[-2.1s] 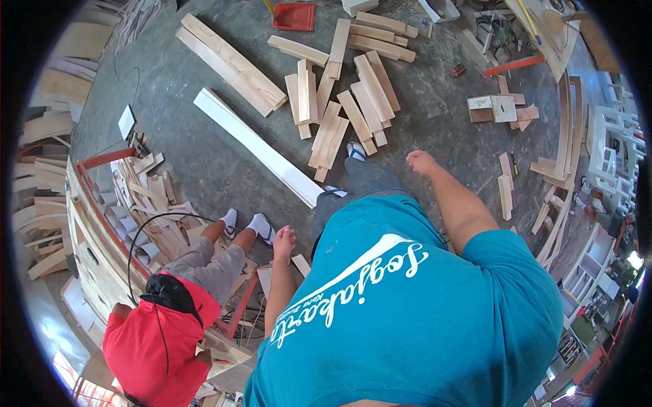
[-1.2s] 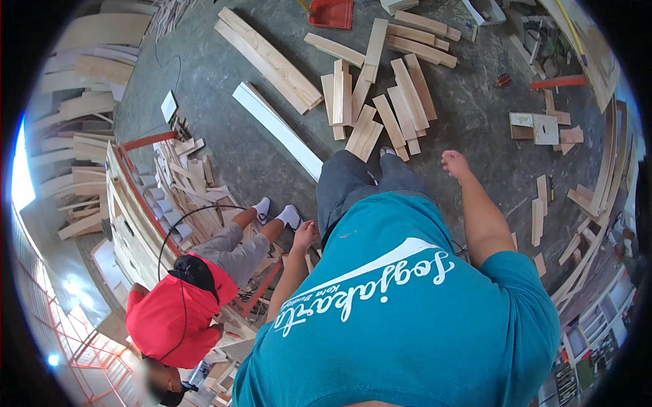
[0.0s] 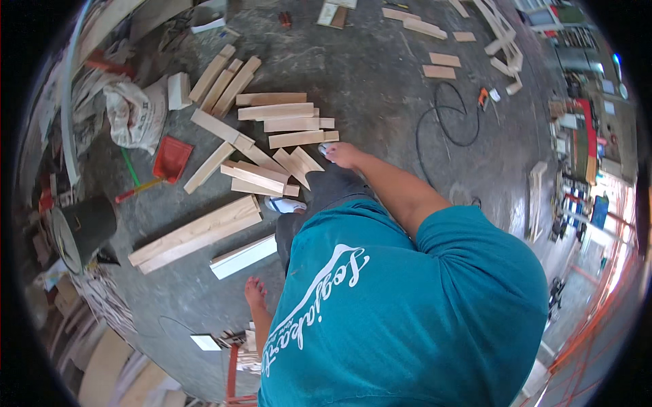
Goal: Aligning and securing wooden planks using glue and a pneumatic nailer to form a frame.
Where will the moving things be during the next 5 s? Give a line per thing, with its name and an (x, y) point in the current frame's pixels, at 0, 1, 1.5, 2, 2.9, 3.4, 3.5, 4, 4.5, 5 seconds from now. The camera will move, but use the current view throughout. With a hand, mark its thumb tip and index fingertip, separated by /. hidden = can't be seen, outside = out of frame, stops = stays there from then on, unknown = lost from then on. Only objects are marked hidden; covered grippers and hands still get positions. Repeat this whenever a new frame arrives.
notched hollow wooden leg: (276, 112) (276, 112) (273, 112) (284, 117) (403, 193) (402, 179) (402, 176) (409, 188) (431, 167) (449, 103)
bundle of long wooden planks: (196, 230) (196, 230) (205, 221) (211, 223) (198, 242) (234, 228) (239, 229) (292, 174) (373, 103) (449, 47)
left hand: (250, 279)/(250, 275) (287, 260)/(290, 262) (252, 208)/(249, 228) (260, 208)/(264, 211) (228, 233)/(242, 236) (232, 218)/(242, 224) (240, 210)/(250, 217) (299, 148)/(304, 159) (354, 102)/(358, 113) (415, 70)/(408, 74)
right hand: (328, 158)/(329, 155) (346, 152)/(346, 145) (294, 113)/(289, 93) (308, 120)/(308, 103) (403, 201)/(420, 193) (412, 190)/(419, 190) (416, 185)/(419, 189) (425, 191)/(424, 204) (448, 159)/(448, 167) (476, 86)/(479, 94)

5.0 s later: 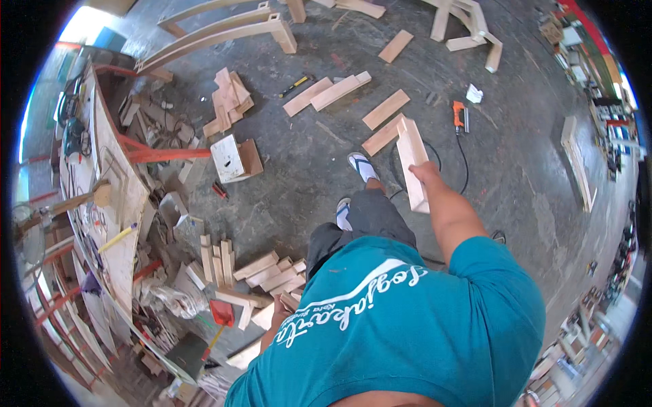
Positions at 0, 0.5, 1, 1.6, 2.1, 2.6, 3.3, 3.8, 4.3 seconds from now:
notched hollow wooden leg: (413, 163) (356, 82) (377, 35) stops
bundle of long wooden planks: (260, 341) (284, 304) (291, 296) (333, 299) (397, 211) (381, 211) (427, 111) stops
left hand: (285, 298)/(289, 291) (315, 308)/(324, 307) (345, 293)/(355, 296) (398, 238)/(403, 268) (465, 117)/(478, 151) (403, 165)/(406, 172) (321, 274)/(326, 275) (235, 168)/(238, 170) (273, 117)/(275, 121)
right hand: (409, 172)/(422, 172) (372, 92)/(388, 83) (363, 138)/(371, 130) (290, 144)/(285, 137) (269, 136)/(264, 133) (275, 148)/(276, 146) (358, 104)/(363, 102) (420, 155)/(423, 163) (424, 163)/(428, 162)

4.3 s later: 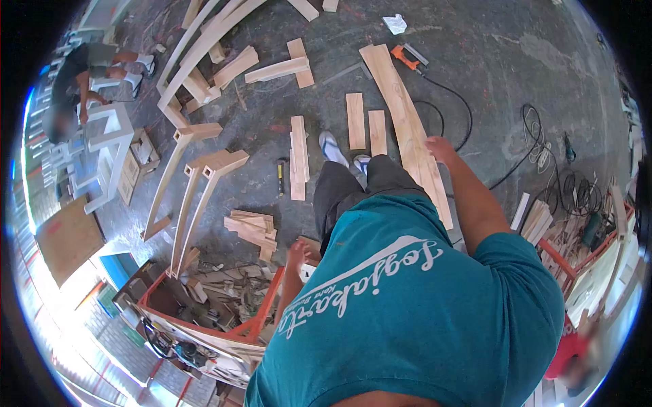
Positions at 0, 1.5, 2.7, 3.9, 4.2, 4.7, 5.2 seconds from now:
bundle of long wooden planks: (410, 130) (386, 85) (399, 92) stops
orange pneumatic nailer: (407, 58) (407, 58) (407, 58) (395, 58) (394, 57) (417, 59) (440, 90)
left hand: (302, 242)/(305, 240) (306, 91)/(305, 87) (361, 116)/(366, 113) (321, 95)/(315, 94) (327, 98)/(318, 98) (327, 91)/(325, 90) (259, 119)/(255, 116)
right hand: (425, 149)/(425, 143) (388, 88)/(401, 82) (366, 54)/(363, 43) (404, 61)/(406, 56) (405, 67)/(411, 58) (433, 65)/(437, 62) (450, 105)/(453, 107)

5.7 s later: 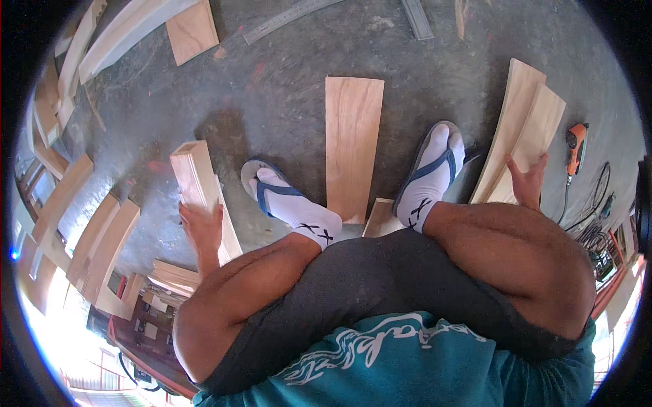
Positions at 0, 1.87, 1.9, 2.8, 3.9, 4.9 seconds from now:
notched hollow wooden leg: (202, 198) (177, 123) (176, 123) (180, 133) (177, 134) (184, 163)
long wooden plank: hidden outside outside (435, 6) stops
white plastic glue bag: hidden hidden hidden hidden outside (253, 79)
left hand: (219, 206)/(178, 201) (193, 95)/(160, 71) (194, 97)/(160, 72) (201, 132)/(167, 109) (203, 132)/(170, 107) (231, 157)/(203, 120)
right hand: (538, 150)/(553, 149) outside outside unknown

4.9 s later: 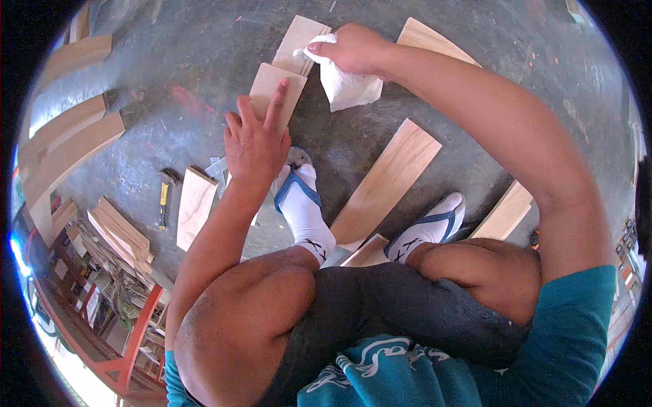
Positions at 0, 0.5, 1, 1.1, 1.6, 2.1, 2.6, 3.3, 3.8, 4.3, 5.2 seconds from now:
notched hollow wooden leg: (270, 107) (268, 107) (270, 94) (265, 93) (263, 99) (259, 95) (253, 93) (255, 93) (256, 90) (251, 99) (230, 107)
long wooden plank: (443, 46) (443, 46) (474, 67) (457, 54) (447, 43) (446, 38) (443, 30) (446, 31) (452, 39) (458, 61) (458, 61)
white plastic glue bag: (346, 79) outside stops
left hand: (278, 133)/(287, 82) (272, 131)/(278, 81) (275, 110)/(280, 59) (276, 106)/(281, 55) (279, 99)/(276, 48) (275, 90)/(266, 41) (275, 71)/(257, 26) (280, 49)/(239, 22) (277, 49)/(240, 24) (268, 50)/(225, 25) (246, 52)/(212, 27)
right hand: (308, 49)/(334, 59) outside (463, 83)/(456, 42) (446, 70)/(434, 25) (388, 52)/(356, 3) (379, 48)/outside (367, 40)/outside (374, 41)/outside (364, 36)/outside (561, 93)/(573, 85) (514, 259)/(522, 261)

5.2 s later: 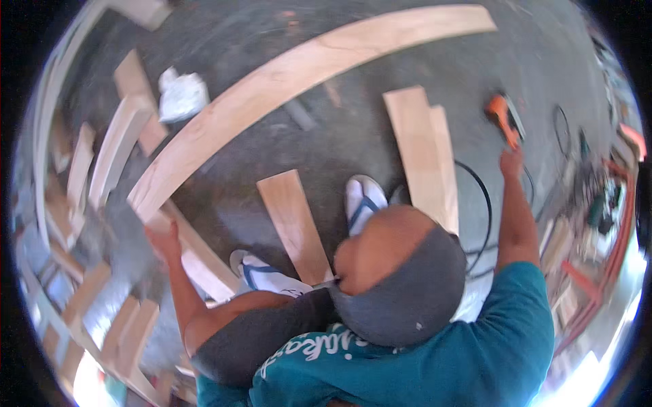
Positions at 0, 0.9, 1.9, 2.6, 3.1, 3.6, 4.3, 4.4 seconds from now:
notched hollow wooden leg: (192, 254) (191, 239) (181, 235) (181, 237) (181, 236) stops
orange pneumatic nailer: (505, 120) (476, 47) (134, 203) (133, 201) (131, 205) (131, 207) (136, 197) (132, 204)
left hand: (169, 220)/(141, 224) (177, 214)/(148, 220) (178, 211)/(152, 216) stops
right hand: (504, 149)/(513, 142) (478, 62)/(482, 50) (148, 196)/(150, 177) (146, 198)/(153, 176) (147, 198)/(155, 179) (145, 199)/(153, 183) (154, 201)/(146, 166) (146, 201)/(152, 180)

